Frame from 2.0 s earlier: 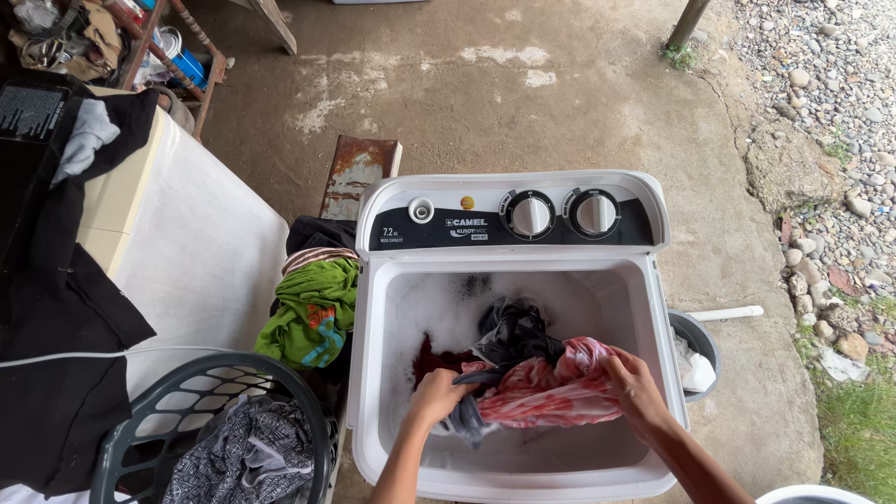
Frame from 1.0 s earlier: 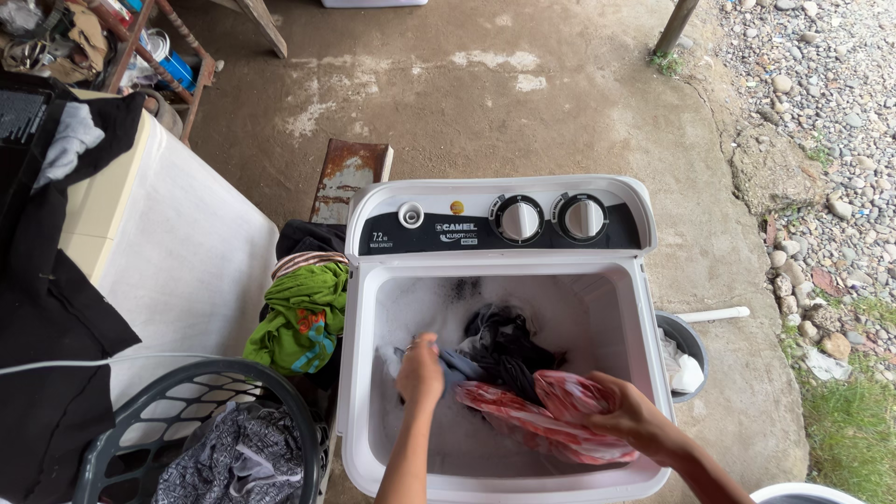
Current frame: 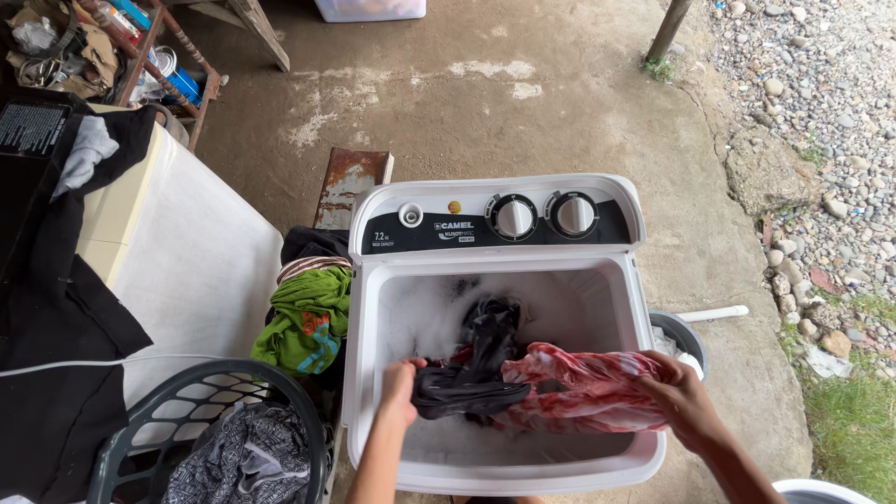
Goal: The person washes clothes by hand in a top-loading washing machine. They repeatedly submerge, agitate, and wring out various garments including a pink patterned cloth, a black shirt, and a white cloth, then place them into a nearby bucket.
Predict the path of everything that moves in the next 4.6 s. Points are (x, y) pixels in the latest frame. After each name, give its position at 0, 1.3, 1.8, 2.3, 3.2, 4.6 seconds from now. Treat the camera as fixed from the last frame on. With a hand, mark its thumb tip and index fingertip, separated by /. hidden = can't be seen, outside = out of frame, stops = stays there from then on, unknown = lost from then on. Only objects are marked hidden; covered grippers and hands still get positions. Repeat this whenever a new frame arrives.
pink and white patterned cloth: (585, 389) (565, 343) (589, 378) (584, 360) (557, 333) (522, 367)
small black garment: (462, 391) (483, 395) (462, 393) (418, 389) stops
left hand: (415, 371)/(423, 363) (467, 356)/(469, 362) (425, 343)/(433, 347) (526, 389)/(499, 368) (526, 311)/(527, 275) (491, 291)/(510, 251)
right hand: (638, 376)/(624, 363) (587, 323)/(578, 287) (611, 368)/(605, 343) (603, 345)/(587, 320) (585, 370)/(571, 302) (505, 340)/(502, 321)

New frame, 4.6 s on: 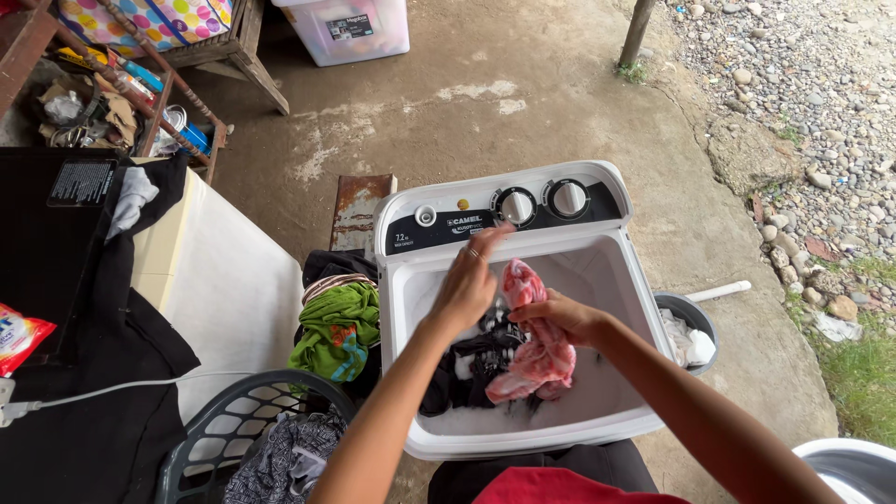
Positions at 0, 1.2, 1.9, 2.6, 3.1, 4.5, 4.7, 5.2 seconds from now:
pink and white patterned cloth: (535, 336) (528, 290) (520, 320) (500, 292) (523, 324) (522, 342) (528, 343) (521, 286)
left hand: (500, 269)/(512, 230) (549, 325)/(519, 282) (562, 331)/(549, 323) (520, 270)/(514, 281) (489, 327)/(485, 256) (537, 275)/(529, 275) (531, 268)/(518, 263) (537, 290)/(514, 275)
right hand: (517, 314)/(512, 298) (500, 269)/(507, 264) (505, 268)/(511, 271) (487, 318)/(495, 284) (534, 343)/(509, 290) (492, 314)/(496, 296) (505, 306)/(512, 294) (495, 291)/(508, 283)

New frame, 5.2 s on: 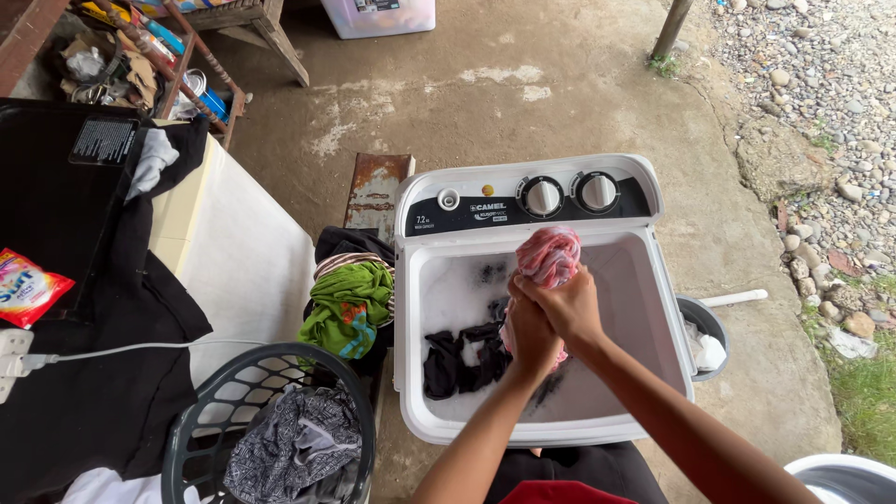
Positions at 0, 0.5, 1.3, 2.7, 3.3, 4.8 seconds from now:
pink and white patterned cloth: (545, 280) (534, 311) (524, 297) (522, 313) (511, 311) (529, 291)
left hand: (561, 285)/(536, 268) (554, 316)/(558, 287) (535, 272)/(504, 258) (544, 300)/(539, 296) (495, 275)/(514, 267) (543, 297)/(552, 305)
right hand: (519, 284)/(532, 277) (550, 286)/(532, 268) (510, 329)/(520, 319) (558, 295)/(553, 308) (549, 300)/(516, 298) (496, 362)/(492, 370)

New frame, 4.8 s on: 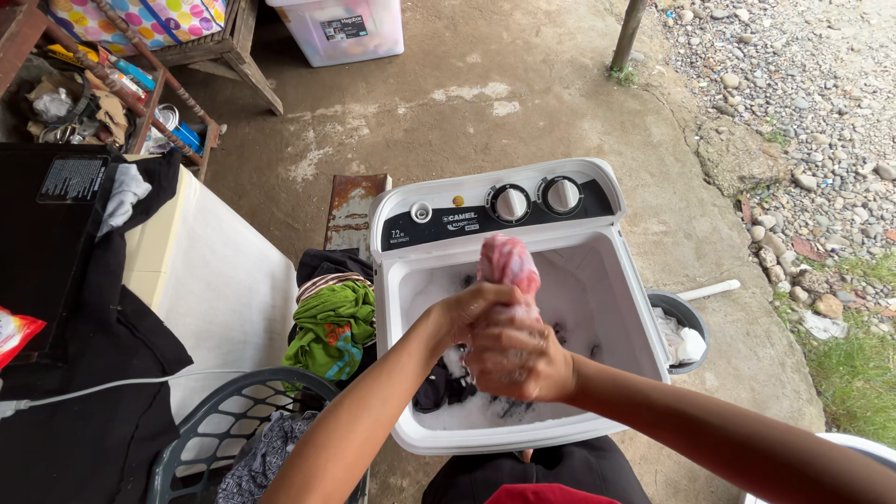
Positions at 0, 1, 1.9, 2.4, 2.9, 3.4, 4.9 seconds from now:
pink and white patterned cloth: (507, 294) (501, 293) (527, 342) (533, 277) (529, 278) (493, 259) (507, 267)
left hand: (522, 299)/(532, 307) (530, 292)/(503, 240) (527, 263)/(515, 253) (520, 280)/(496, 237) (532, 299)/(499, 250) (495, 285)/(497, 274) (496, 270)/(522, 272)
right hand: (478, 365)/(473, 373) (503, 342)/(523, 242) (512, 319)/(494, 319) (507, 272)/(510, 255) (507, 267)/(508, 236) (533, 291)/(523, 299) (499, 314)/(507, 324)

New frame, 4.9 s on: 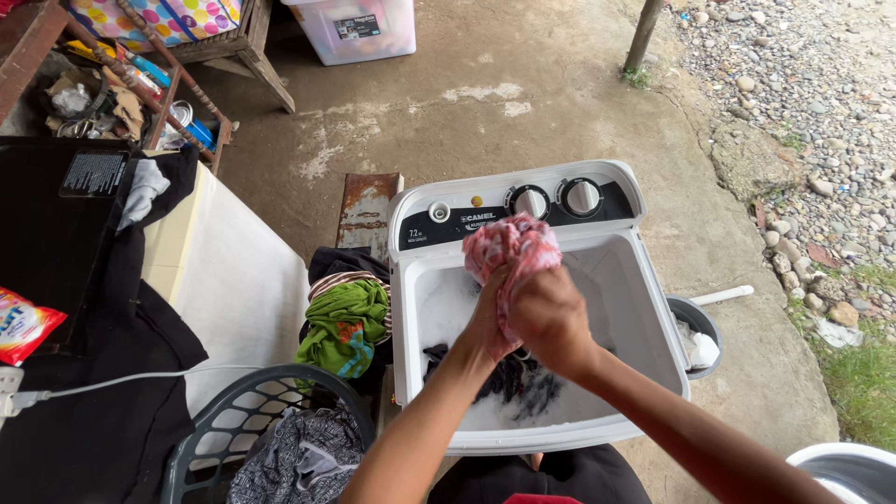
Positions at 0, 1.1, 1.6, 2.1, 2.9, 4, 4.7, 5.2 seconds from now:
pink and white patterned cloth: (512, 266) (639, 303) (751, 332) (673, 326) stops
small black garment: (438, 363) (438, 363) (438, 363) (438, 363) (438, 363) (463, 398) (488, 393) (488, 393)
black shirt: (515, 381) (515, 381) (515, 381) (515, 381) (515, 381) (515, 381) (515, 381) (538, 355)
left hand: (508, 268)/(534, 270) (682, 320)/(679, 287) (836, 323)/(768, 287) (724, 296)/(705, 282) (486, 316)/(482, 304) (439, 346)/(444, 345) stops
right hand: (515, 312)/(523, 321) (694, 313)/(720, 268) (845, 322)/(848, 292) (819, 320)/(802, 311) (554, 314)/(543, 316) (476, 397)/(466, 381) (487, 316)/(482, 295) (516, 342)/(509, 326)

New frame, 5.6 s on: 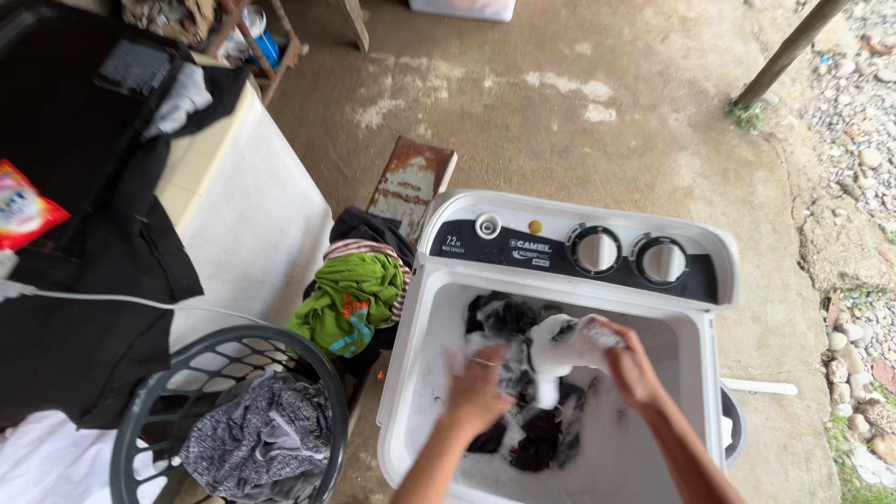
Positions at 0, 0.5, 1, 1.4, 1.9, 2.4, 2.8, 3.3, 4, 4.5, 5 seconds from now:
black shirt: (543, 353) (646, 385) (599, 396) (576, 381) (590, 441) (599, 481) (591, 459) (580, 444) (597, 458) (580, 444) (590, 457)
left hand: (511, 399)/(501, 343) (557, 362)/(560, 338) (534, 341)/(538, 330) (541, 319)/(547, 297) (493, 343)/(468, 316) (576, 391)/(573, 367) (523, 408)/(521, 372) (489, 348)/(488, 325) (615, 394)/(604, 354) (603, 354)/(584, 366) (579, 422)/(593, 347)
right hand: (608, 353)/(596, 324) (719, 346)/(693, 288) (627, 352)/(669, 311) (580, 386)/(579, 371) (621, 361)/(609, 343) (591, 405)/(592, 376) (612, 372)/(596, 362) (626, 388)/(623, 368) (576, 399)/(553, 369) (529, 413)/(529, 388) (550, 400)/(545, 389)

